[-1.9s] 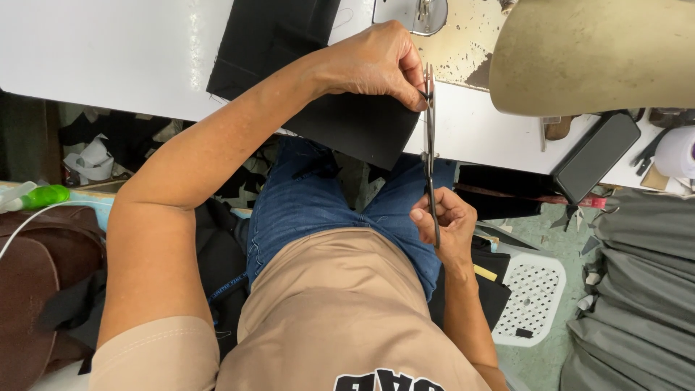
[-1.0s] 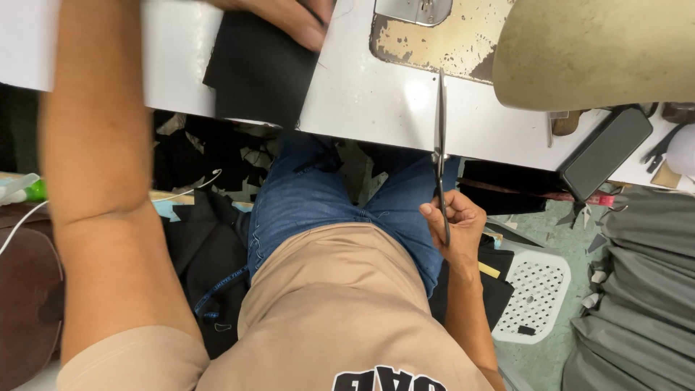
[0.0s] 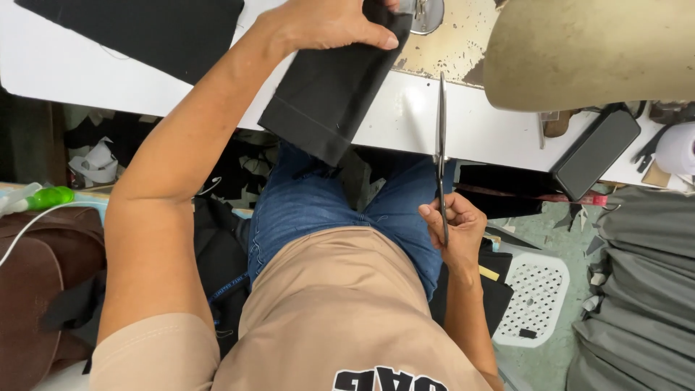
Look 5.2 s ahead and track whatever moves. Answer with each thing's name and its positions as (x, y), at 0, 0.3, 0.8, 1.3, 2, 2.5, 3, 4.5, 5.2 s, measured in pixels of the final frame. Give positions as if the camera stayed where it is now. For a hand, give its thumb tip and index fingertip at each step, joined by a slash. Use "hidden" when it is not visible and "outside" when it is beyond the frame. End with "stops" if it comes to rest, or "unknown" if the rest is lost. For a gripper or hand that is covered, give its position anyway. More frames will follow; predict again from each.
large metal scissors: (440, 161) (439, 161) (429, 170) (412, 175) (410, 176) (416, 173) (429, 163) (422, 167) (421, 168)
black rectangular fabric piece with chalk line: (330, 95) (355, 117) (338, 122) (320, 127) (318, 130) (318, 124) (325, 98) (331, 109) (329, 114)
right hand: (423, 205)/(431, 215) (423, 205)/(430, 214) (420, 223)/(419, 224) (407, 231)/(412, 231) (402, 228)/(413, 234) (403, 223)/(417, 233) (415, 209)/(424, 220) (411, 218)/(416, 226) (410, 219)/(416, 225)

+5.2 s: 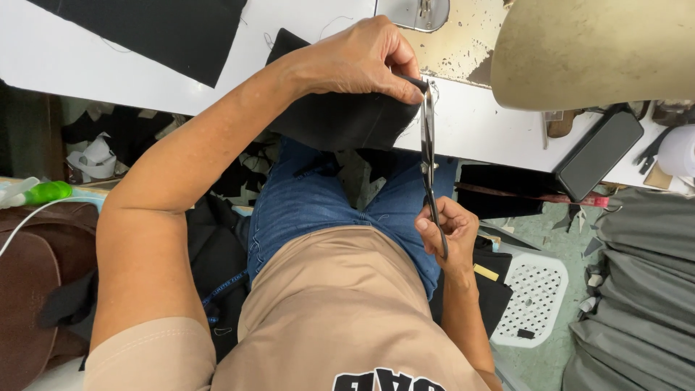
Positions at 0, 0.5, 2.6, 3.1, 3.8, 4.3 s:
large metal scissors: (428, 167) (427, 168) (418, 163) (413, 165) (434, 163) (420, 158)
black rectangular fabric piece with chalk line: (339, 111) (338, 118) (331, 22) stops
black folded fabric piece: hidden hidden hidden hidden (337, 125) (390, 209)
left hand: (423, 103)/(412, 102) (417, 104)/(401, 113) unknown
right hand: (416, 219)/(422, 225) (414, 219)/(422, 226) (407, 210)/(416, 215) (401, 215)/(411, 219) (414, 213)/(420, 218) (395, 204)/(402, 206)

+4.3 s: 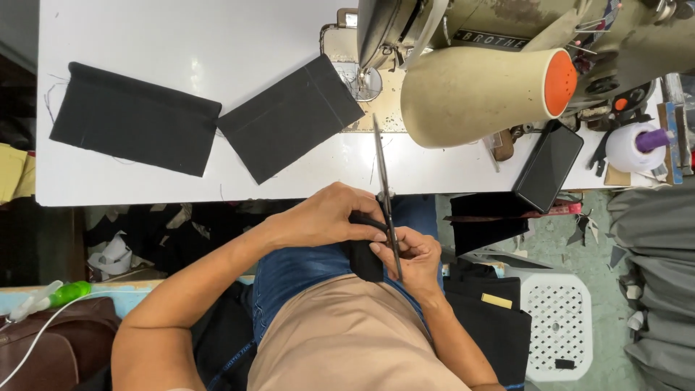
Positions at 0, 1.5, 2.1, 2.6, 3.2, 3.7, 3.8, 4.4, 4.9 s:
large metal scissors: (386, 200) (375, 211) (372, 221) (371, 217) (376, 216) (384, 207) (395, 205) (425, 207) (476, 215)
black folded fabric piece: (365, 250) (307, 196) (284, 196) (283, 198) (290, 197) (363, 224) (369, 235) (374, 239) (378, 222)
left hand: (385, 238)/(385, 233) (344, 163)/(343, 161) (339, 173)/(336, 169) (339, 177)/(335, 174) (341, 177)/(337, 174) (370, 204)/(369, 196) (390, 236)/(394, 232) (383, 252)/(378, 242) (325, 208)/(333, 206)
right hand: (372, 245)/(380, 246) (376, 261)/(377, 260) (375, 272)/(375, 268) (370, 264)/(376, 265) (371, 264)/(382, 265) (372, 259)/(380, 242) (374, 260)/(386, 239) (404, 244)/(414, 247) (440, 238)/(451, 245)

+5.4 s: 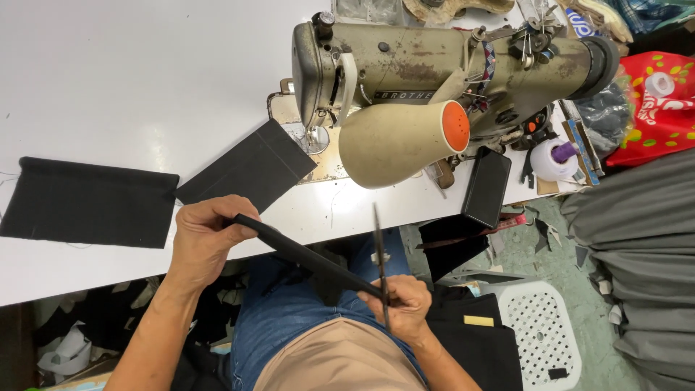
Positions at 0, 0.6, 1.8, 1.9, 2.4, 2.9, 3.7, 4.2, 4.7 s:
large metal scissors: (381, 258) (359, 260) (343, 252) (341, 256) (336, 266) (331, 267) (330, 269) (327, 275) (354, 254)
black folded fabric piece: (313, 261) (332, 291) (251, 245) (250, 246) (236, 260) (233, 261) (232, 263) (233, 267) (159, 194)
left hand: (256, 228)/(254, 222) (336, 293)/(336, 289) (280, 213)/(278, 207) (278, 217)/(276, 212) (278, 231)/(275, 226) (278, 229)/(275, 230) (275, 237)/(272, 240) (271, 244)/(265, 250) (205, 166)/(200, 153)
right hand: (360, 293)/(368, 296) (339, 307)/(346, 281) (346, 303)/(348, 300) (346, 307)/(348, 303) (347, 317)/(347, 310) (342, 318)/(343, 312) (340, 320)/(343, 315) (336, 328)/(346, 326) (357, 301)/(364, 302)

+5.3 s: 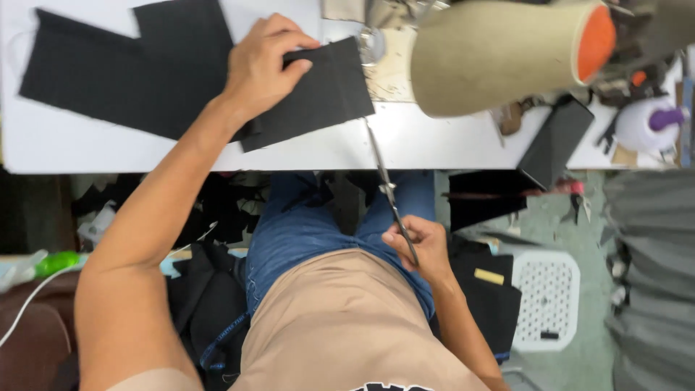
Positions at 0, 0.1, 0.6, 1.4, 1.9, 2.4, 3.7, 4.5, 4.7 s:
large metal scissors: (388, 189) (384, 190) (432, 193) (458, 181) (458, 172) (461, 171) (462, 144) (466, 137) (471, 142)
black rectangular fabric piece with chalk line: (309, 96) (313, 95) (300, 67) stops
black fabric piece with curved edge: hidden hidden hidden hidden hidden hidden (370, 131) (370, 123) (363, 118)
left hand: (306, 60)/(316, 47) (306, 58)/(314, 43) (402, 90)/(407, 89) (422, 78)/(432, 67) (378, 100)/(388, 81) (448, 49)/(462, 22) (457, 193)/(469, 188) (406, 164)/(416, 140) (399, 166)/(410, 138)
right hand: (384, 233)/(393, 242) (382, 234)/(389, 243) (428, 229)/(421, 243) (448, 213)/(441, 223) (447, 207)/(442, 217) (456, 206)/(450, 216) (483, 170)/(467, 180) (479, 169)/(462, 172) (463, 173)/(463, 177)

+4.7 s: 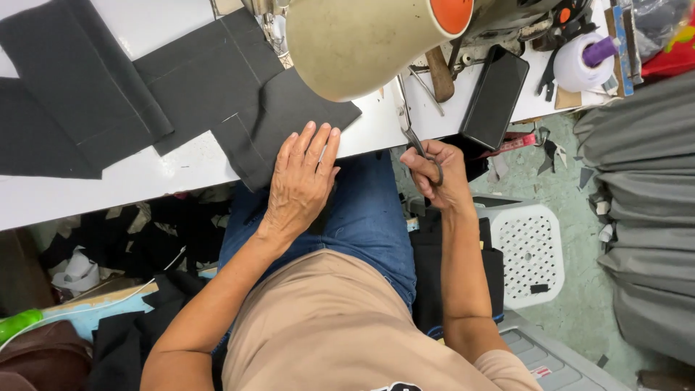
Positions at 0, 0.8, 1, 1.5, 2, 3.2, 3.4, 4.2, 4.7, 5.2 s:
large metal scissors: (406, 122) (373, 98) (373, 100) (379, 98) (380, 103) (367, 181) (362, 200) (331, 206) (327, 207) (326, 210)
black fabric piece with curved edge: (280, 122) (270, 107) (274, 110) (261, 140) (262, 179) (251, 180) (250, 182) (249, 212) (247, 217) (242, 221)
left hand: (336, 161)/(336, 132) (320, 163)/(319, 127) (316, 160)/(318, 127) (310, 156)/(306, 159) (254, 136)/(258, 129) (278, 136)/(277, 139) (282, 144)/(281, 147) (289, 168)/(285, 174) (286, 173)/(279, 183) (284, 176)/(279, 184)
right hand: (405, 154)/(407, 158) (364, 115)/(384, 123) (365, 111)/(394, 109) (370, 110)/(388, 114) (370, 121)/(389, 121) (402, 209)/(382, 229) (363, 249)/(374, 249) (337, 260)/(353, 256) (333, 259)/(350, 260) (331, 261)/(349, 263)

